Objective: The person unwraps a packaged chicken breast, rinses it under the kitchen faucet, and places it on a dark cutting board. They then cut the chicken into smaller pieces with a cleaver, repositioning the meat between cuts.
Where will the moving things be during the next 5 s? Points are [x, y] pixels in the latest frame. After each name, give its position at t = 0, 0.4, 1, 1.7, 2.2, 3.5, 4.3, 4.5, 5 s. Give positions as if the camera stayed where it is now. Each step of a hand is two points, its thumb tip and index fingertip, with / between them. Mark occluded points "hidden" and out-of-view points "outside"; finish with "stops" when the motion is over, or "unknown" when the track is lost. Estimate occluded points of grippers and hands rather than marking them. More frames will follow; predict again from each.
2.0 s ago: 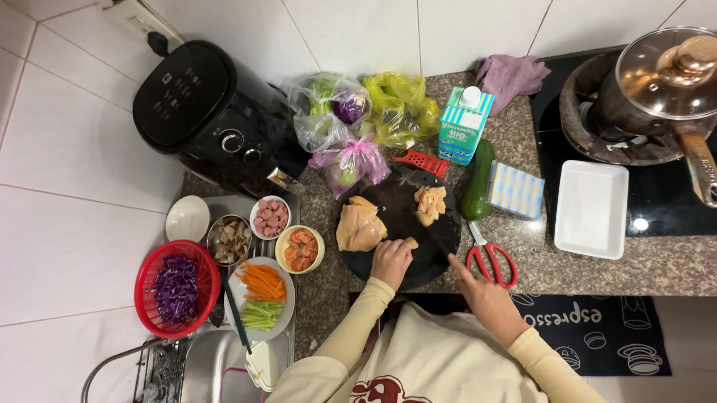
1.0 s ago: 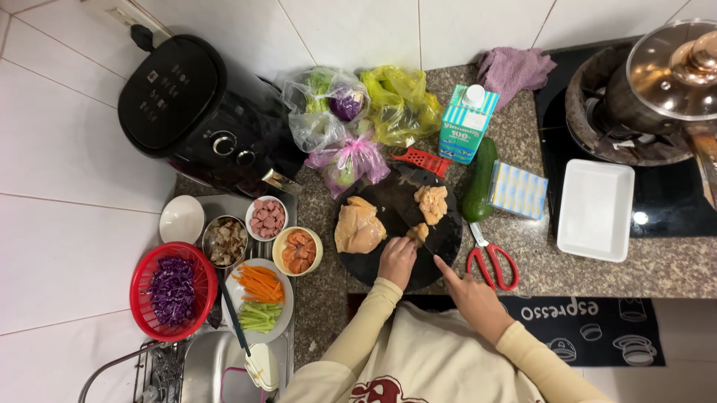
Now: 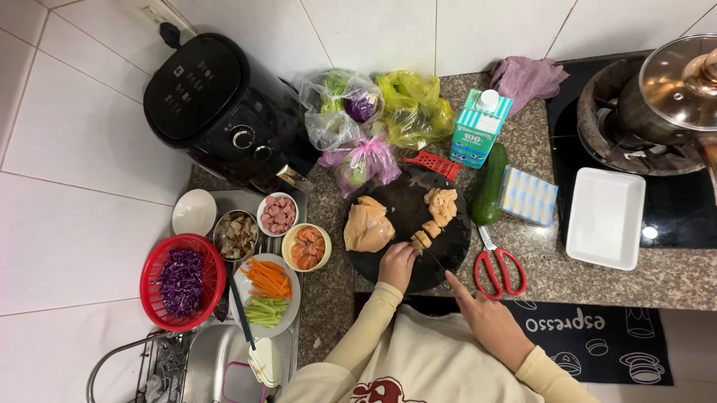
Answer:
black cleaver: [435, 260] [424, 251] [443, 231] [473, 227] [465, 227] [444, 231] [422, 239] [395, 243] [404, 239]
large raw chicken breast: [367, 226] [367, 226] [367, 226] [367, 226] [367, 226] [372, 229] [382, 238] stops
small raw chicken strip: [416, 245] [415, 243] [418, 236] [420, 227] [428, 225] hidden hidden hidden hidden
left hand: [415, 253]/[412, 247] [415, 254]/[414, 248] [420, 244]/[415, 233] [411, 223]/[413, 216] [438, 238]/[423, 212] [370, 233]/[355, 227] [379, 250]/[367, 242] [374, 247]/[364, 235] [381, 234]/[367, 220]
right hand: [459, 304]/[453, 267] [450, 291]/[442, 260] [460, 277]/[462, 244] [487, 281]/[493, 248] [481, 281]/[485, 246] [465, 282]/[466, 248] [443, 288]/[441, 253] [423, 288]/[416, 254] [433, 286]/[423, 248]

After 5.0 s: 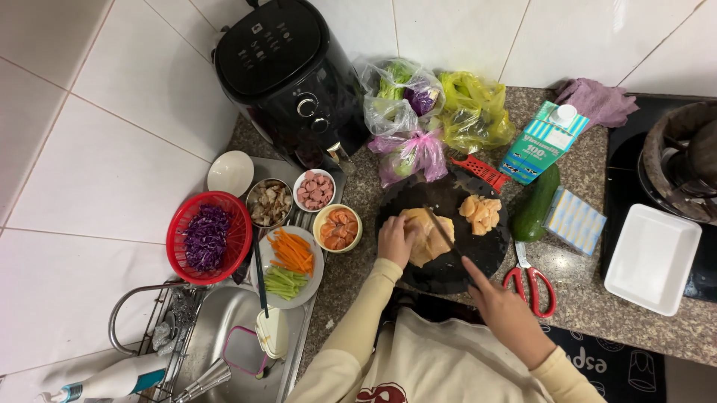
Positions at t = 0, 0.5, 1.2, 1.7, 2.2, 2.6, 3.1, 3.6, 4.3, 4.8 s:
black cleaver: [448, 241] [475, 232] [443, 246] [442, 243] [447, 255] [487, 249] [506, 246] [482, 259] [500, 261] [468, 259]
large raw chicken breast: [427, 236] [433, 222] [413, 226] [415, 227] [417, 232] [429, 234] [429, 234] [429, 234] [429, 234] [429, 228]
raw chicken slice: hidden hidden hidden [440, 229] [440, 229] [442, 221] [460, 205] [446, 244] [468, 248] [464, 252]
left hand: [418, 232]/[406, 215] [433, 240]/[427, 211] [425, 244]/[422, 226] [425, 245]/[426, 232] [424, 242]/[421, 227] [432, 218]/[439, 204] [456, 215]/[451, 205] [443, 252]/[436, 240] [456, 256]/[453, 243] [421, 239]/[417, 223]
right hand: [470, 293]/[467, 254] [492, 288]/[495, 250] [456, 301]/[457, 262] [451, 292]/[454, 259] [466, 307]/[466, 272] [494, 299]/[504, 266] [511, 305]/[523, 272] [494, 314]/[503, 278] [512, 319]/[521, 284] [478, 307]/[483, 269]

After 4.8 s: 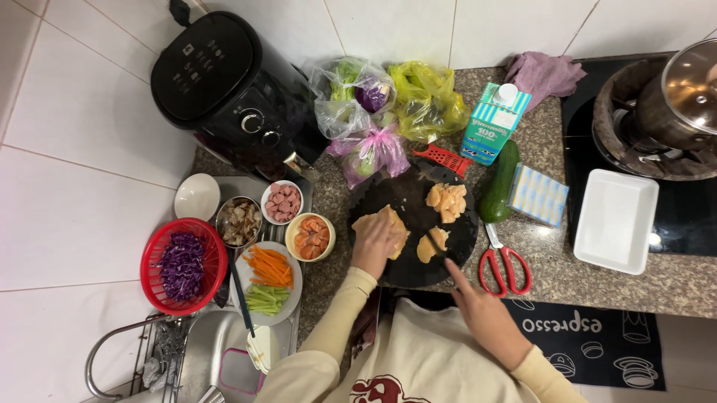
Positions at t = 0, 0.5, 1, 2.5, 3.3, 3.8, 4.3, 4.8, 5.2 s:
black cleaver: [438, 250] [410, 247] [412, 249] [416, 255] [429, 270] [405, 237] [424, 266] [487, 249] [509, 246]
large raw chicken breast: [382, 229] [380, 228] [381, 223] [382, 232] [389, 244] [385, 238] [386, 236] [394, 249] [394, 249]
left hand: [392, 236]/[387, 221] [390, 244]/[389, 233] [397, 237]/[395, 227] [394, 238]/[393, 228] [389, 233]/[387, 224] [390, 238]/[390, 227] [388, 234]/[387, 224] [413, 221]/[413, 213] [425, 227]/[420, 224]
right hand: [454, 296]/[453, 258] [440, 294]/[426, 258] [448, 302]/[430, 262] [433, 299]/[430, 266] [451, 319]/[446, 280] [417, 278]/[416, 246] [446, 312]/[441, 278] [497, 309]/[506, 268] [511, 309]/[527, 273]

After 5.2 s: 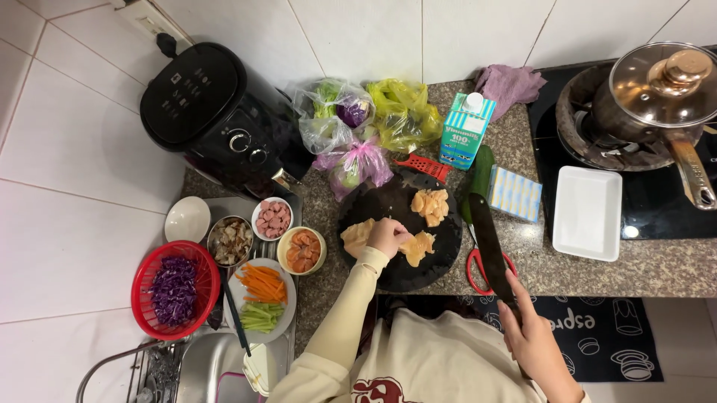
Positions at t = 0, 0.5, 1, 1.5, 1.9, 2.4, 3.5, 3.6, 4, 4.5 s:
black cleaver: [488, 246] [415, 269] [419, 270] [420, 272] [422, 275] [452, 273] [469, 249] [463, 250] [401, 250] [414, 244]
raw chicken slice: [420, 247] [420, 247] [420, 247] [420, 247] [420, 247] [420, 247] [393, 200] stops
raw chicken slice: [404, 241] [400, 227] [404, 236] [410, 245] [409, 234] [402, 202] hidden hidden hidden hidden
left hand: [410, 236]/[405, 234] [404, 213]/[403, 214] [402, 213]/[397, 210] [405, 251]/[412, 235] [403, 239]/[407, 229] [407, 206]/[398, 201] [405, 211]/[387, 196] [397, 210]/[373, 189] [390, 266]/[380, 241] [370, 256]/[369, 241]
right hand: [495, 307]/[507, 272] [445, 320]/[434, 280] [445, 315]/[438, 280] [447, 317]/[438, 281] [454, 321]/[443, 285] [477, 316]/[472, 278] [486, 301]/[491, 267] [482, 302]/[486, 266] [433, 301]/[425, 264] [436, 294]/[433, 257]

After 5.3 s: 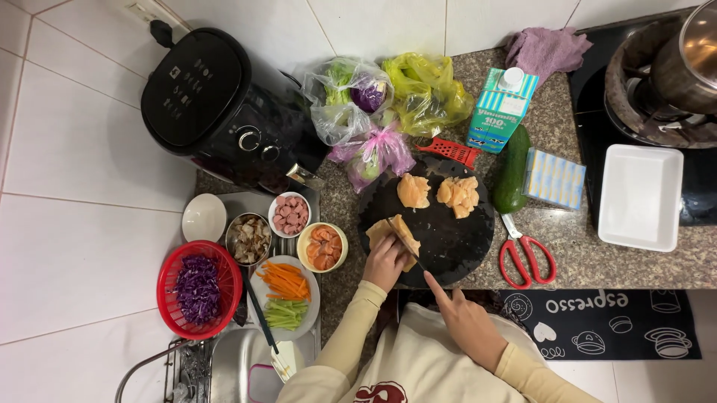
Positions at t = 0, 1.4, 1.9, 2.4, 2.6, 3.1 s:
black cleaver: [416, 257] [431, 263] [485, 278] [501, 260] [497, 263] [425, 247]
large raw chicken breast: [391, 238] [392, 236] [401, 252] [401, 252] [401, 252] [399, 243]
raw chicken slice: [406, 234] [406, 234] [424, 239] [426, 217] [421, 196] [420, 193]
left hand: [405, 254]/[402, 242] [404, 243]/[402, 233] [412, 232]/[425, 219] [427, 217]/[428, 205] [420, 194]/[413, 186] [402, 255]/[399, 246]
right hand: [453, 309]/[434, 271] [470, 318]/[454, 280] [529, 333]/[514, 289] [534, 322]/[534, 278] [529, 322]/[525, 277] [458, 299]/[446, 260]

